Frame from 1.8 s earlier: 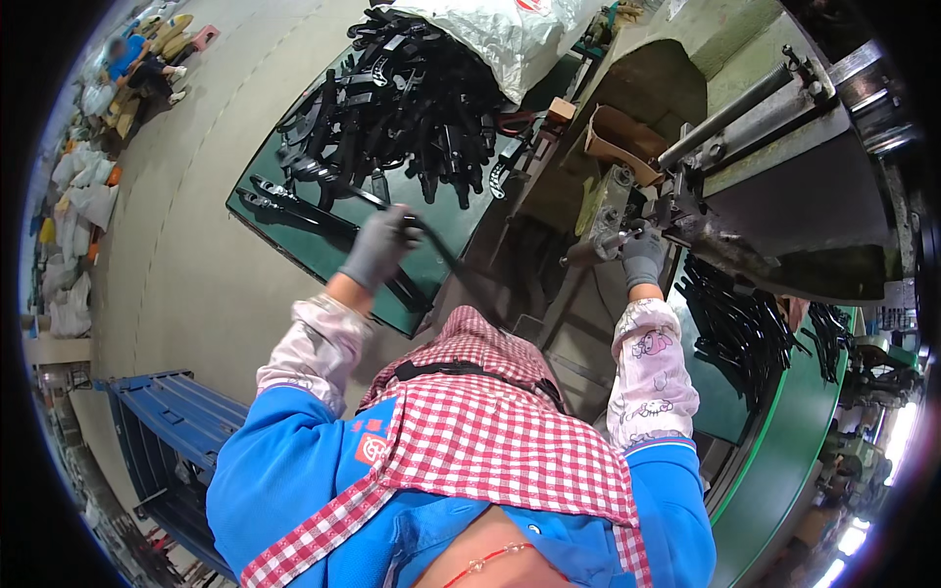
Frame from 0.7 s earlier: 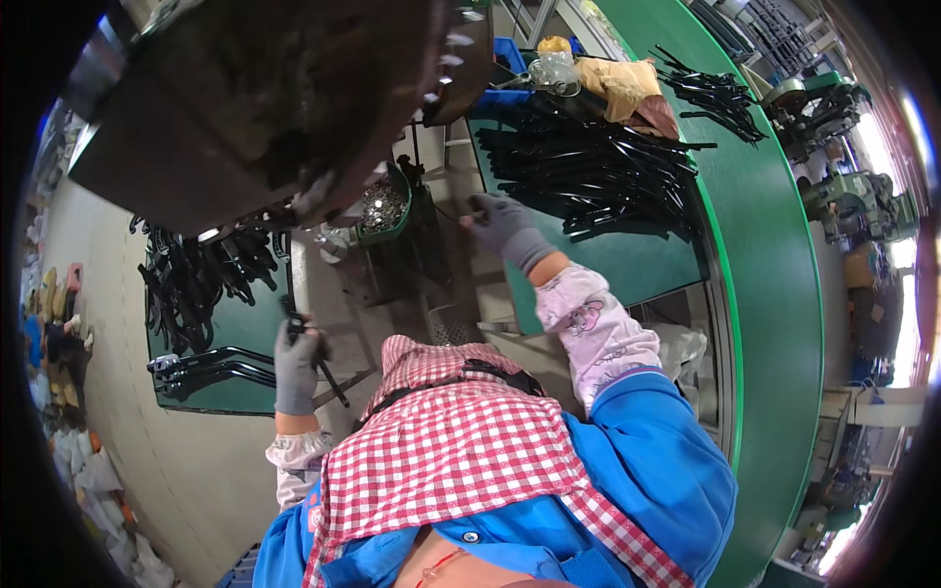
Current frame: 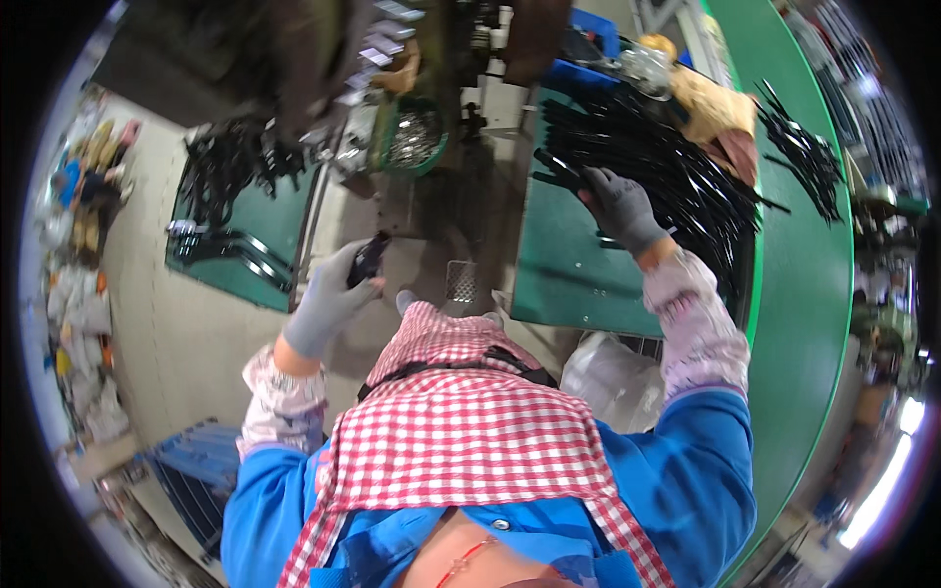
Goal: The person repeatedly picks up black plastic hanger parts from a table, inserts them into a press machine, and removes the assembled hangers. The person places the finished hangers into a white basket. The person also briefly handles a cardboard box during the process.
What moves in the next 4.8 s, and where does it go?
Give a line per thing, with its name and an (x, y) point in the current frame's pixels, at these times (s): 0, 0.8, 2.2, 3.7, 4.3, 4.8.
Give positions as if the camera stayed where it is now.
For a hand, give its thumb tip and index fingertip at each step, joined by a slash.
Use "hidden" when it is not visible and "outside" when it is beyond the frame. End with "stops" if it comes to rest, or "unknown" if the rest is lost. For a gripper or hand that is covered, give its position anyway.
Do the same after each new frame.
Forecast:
black hooked bracket: (368, 260) (300, 211) (318, 134) (180, 229) (183, 219) (183, 219)
black bent tube: (610, 201) (477, 205) (434, 238) (232, 235) (240, 226) (240, 226)
black hooked bracket: hidden hidden hidden hidden (193, 183) (340, 258)
left hand: (381, 282)/(374, 246) (307, 222)/(311, 193) (337, 138)/(344, 111) (209, 233)/(199, 235) (202, 189)/(197, 186) (307, 291)/(329, 259)
right hand: (581, 195)/(585, 180) (366, 216)/(402, 200) (383, 150)/(387, 180) (434, 129)/(434, 139) (359, 159)/(351, 146) (365, 222)/(377, 195)

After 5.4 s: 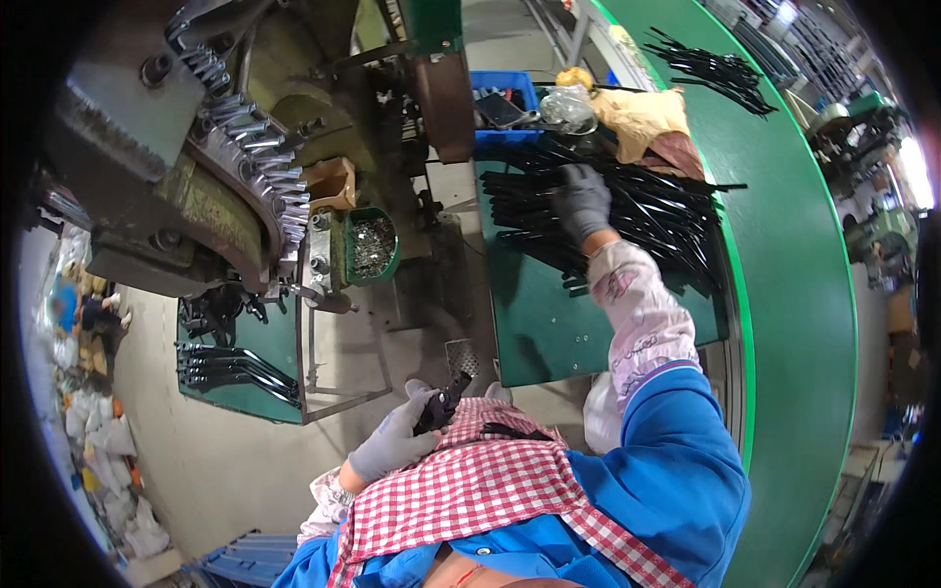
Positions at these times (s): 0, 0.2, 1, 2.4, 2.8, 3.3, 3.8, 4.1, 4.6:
black hooked bracket: (443, 404) (430, 407) (511, 371) (264, 322) (267, 283) (279, 282) (319, 246) (255, 260) (178, 329)
black bent tube: hidden (611, 182) (568, 394) (353, 311) (342, 286) (399, 285) (414, 334) (367, 340) (261, 342)
left hand: (439, 436)/(443, 399) (434, 438)/(435, 404) (514, 397)/(522, 372) (273, 335)/(265, 303) (285, 290)/(277, 264) (289, 295)/(293, 263) (309, 324)/(308, 296) (394, 383)/(412, 387) (250, 325)/(264, 325)
right hand: (555, 192)/(563, 169) (602, 186)/(600, 176) (541, 396)/(543, 369) (320, 330)/(338, 301) (322, 291)/(314, 251) (351, 296)/(381, 282) (380, 240)/(393, 228) (416, 241)/(436, 232) (428, 239)/(431, 226)

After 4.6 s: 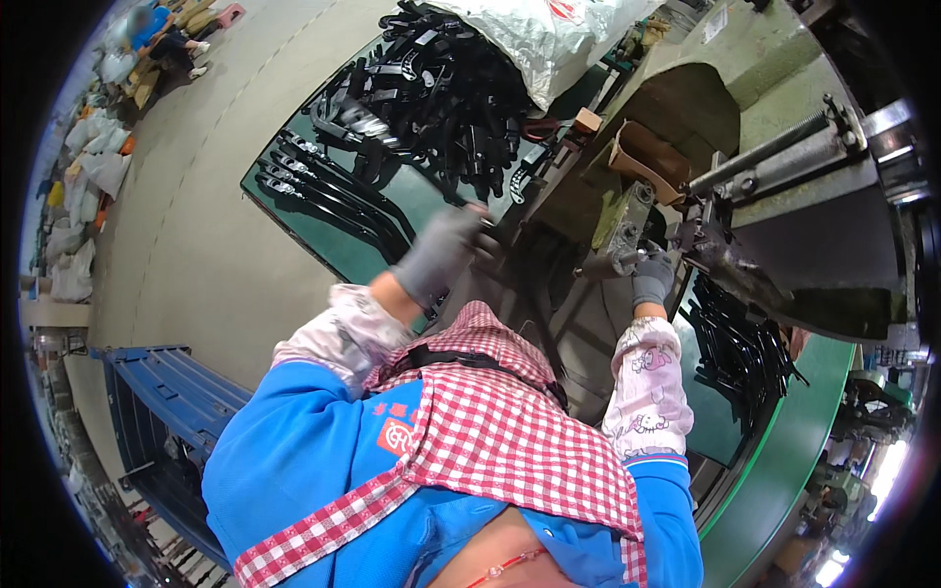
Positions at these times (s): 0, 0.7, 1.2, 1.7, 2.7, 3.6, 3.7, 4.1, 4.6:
black hooked bracket: (368, 129) (320, 142) (304, 148) stops
black bent tube: (482, 235) (384, 200) stops
black hooked bracket: hidden (368, 133) (495, 238) (594, 343) (578, 277) (620, 231) (620, 223) (606, 210) (467, 124)
black bent tube: hidden hidden hidden (725, 330) (674, 331) (692, 309) (673, 313) (625, 351) (564, 274)
left hand: (479, 206)/(493, 218) (381, 143)/(369, 135) (483, 201)/(506, 197) (587, 372)/(594, 343) (567, 297)/(584, 257) (602, 244)/(622, 220) (602, 232)/(626, 211) (636, 373)/(639, 361) (580, 284)/(587, 301)
right hand: (643, 257)/(647, 247) (646, 257)/(647, 246) (645, 231)/(628, 228) (702, 328)/(702, 319) (629, 313)/(649, 304) (652, 274)/(656, 273) (645, 265)/(636, 296) (624, 233)/(634, 228) (641, 254)/(648, 251)

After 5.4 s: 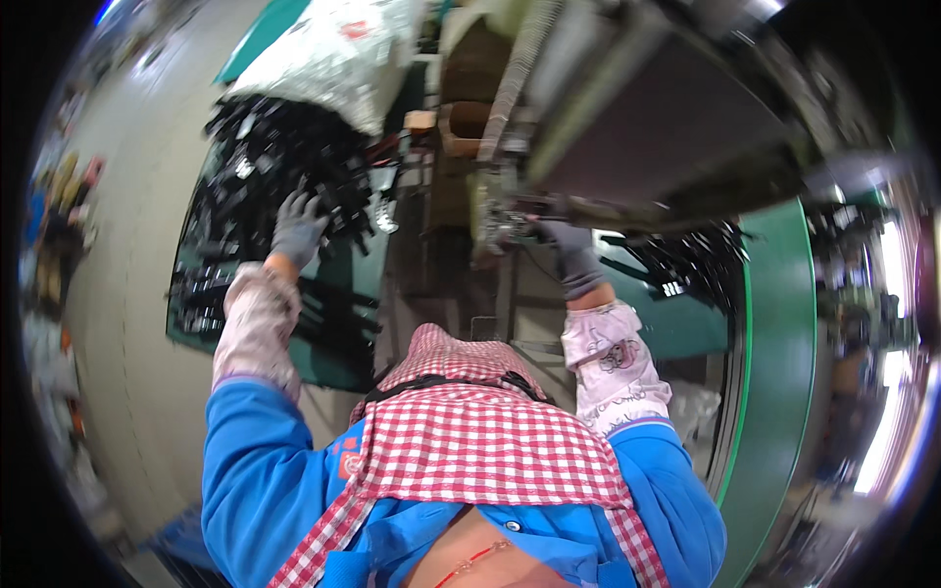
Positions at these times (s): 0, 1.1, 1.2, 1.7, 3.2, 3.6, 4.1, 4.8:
black hooked bracket: (304, 206) (518, 367) (532, 369) (588, 348) (479, 317) (468, 255) (484, 212) (483, 213)
black bent tube: hidden hidden (682, 215) (682, 221) (612, 305) (595, 272) (610, 248) (608, 250)
left hand: (320, 232)/(326, 219) (531, 379)/(517, 348) (545, 383)/(530, 352) (594, 367)/(592, 334) (468, 336)/(475, 296) (450, 277)/(466, 236) (469, 226)/(481, 198) (472, 233)/(482, 197)
right hand: (528, 224)/(533, 207) (652, 188)/(656, 187) (677, 207)/(688, 210) (673, 212)/(684, 216) (575, 318)/(581, 296) (542, 280)/(568, 266) (557, 247)/(565, 237) (557, 241)/(572, 234)

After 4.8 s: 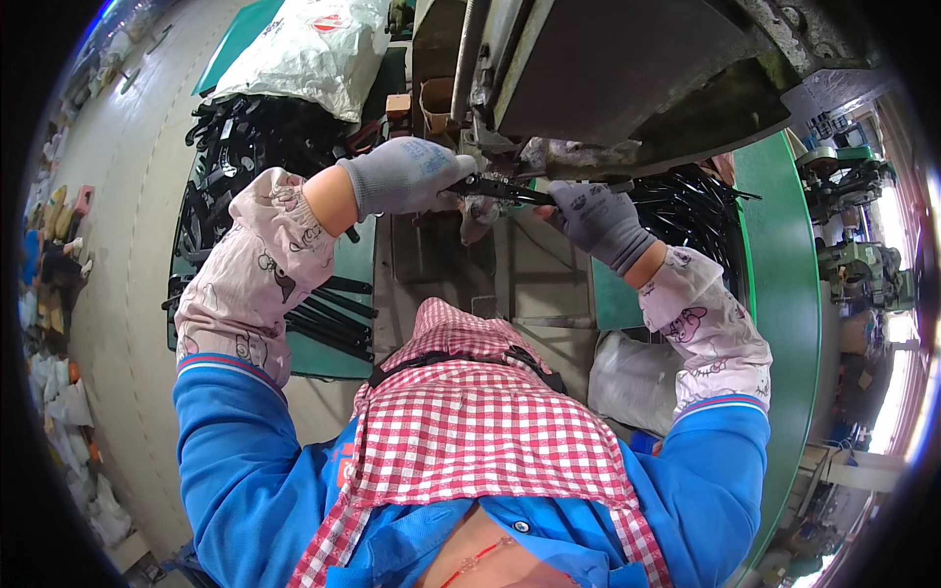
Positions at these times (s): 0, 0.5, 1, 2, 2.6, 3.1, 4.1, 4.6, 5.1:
black hooked bracket: (463, 184) (468, 179) (428, 141) (173, 304) (189, 293) (193, 292) (180, 286) stops
black bent tube: (595, 210) (593, 226) (546, 275) (262, 288) (278, 267) (280, 267) (267, 243) stops
small open cardboard box: (437, 103) (437, 103) (437, 103) (437, 103) (437, 103) (475, 107) (537, 97) (591, 130) (560, 130)
left hand: (454, 205)/(461, 169) (453, 197)/(462, 165) (591, 312)/(597, 311) (270, 289)/(271, 284) (295, 287)/(267, 281) (297, 295)/(269, 282) (322, 277)/(291, 253) (393, 201)/(395, 170) (445, 120)/(439, 88)
right hand: (542, 206)/(557, 198) (535, 219)/(549, 214) (511, 173)/(522, 162) (529, 183)/(539, 174) (513, 144)/(514, 152) (496, 142)/(517, 152) (586, 115)/(567, 115) (642, 204)/(629, 204) (620, 200)/(613, 199)

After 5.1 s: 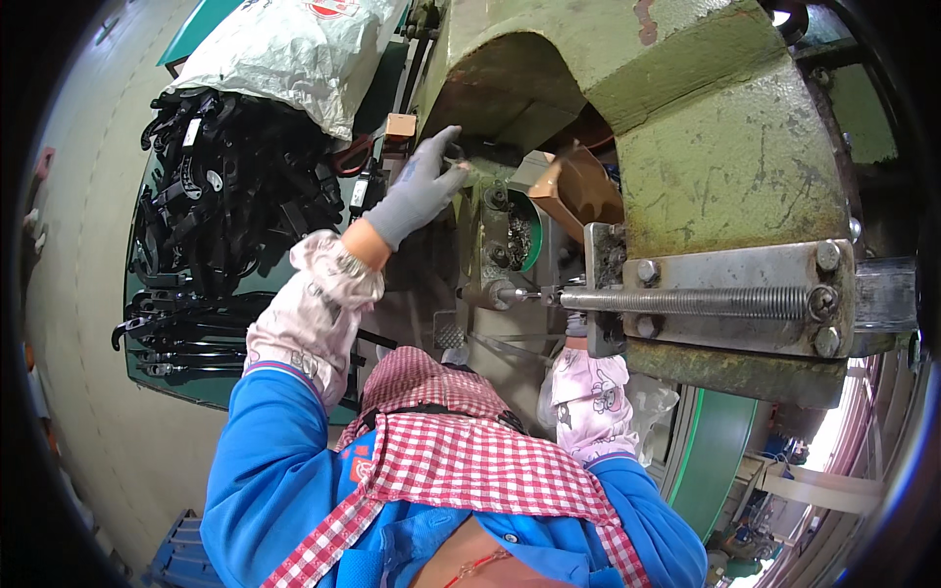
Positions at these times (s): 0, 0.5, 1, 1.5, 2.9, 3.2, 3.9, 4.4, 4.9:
small open cardboard box: (576, 191) (360, 174) (359, 230) (388, 203) (416, 192) (439, 160) (494, 152) stops
left hand: (460, 166)/(458, 124) (319, 203)/(319, 171) (319, 256)/(310, 226) (362, 239)/(340, 195) (384, 225)/(378, 181) (393, 165)/(389, 131) (457, 140)/(430, 121) (390, 140)/(385, 135) (293, 227)/(309, 202)
right hand: (614, 262)/(604, 255) (532, 150)/(534, 147) (501, 149)/(513, 142) (512, 160)/(515, 165) (482, 182)/(481, 166) (498, 195)/(526, 136) (525, 189)/(547, 167) (528, 215)/(534, 204) (517, 222)/(523, 211)

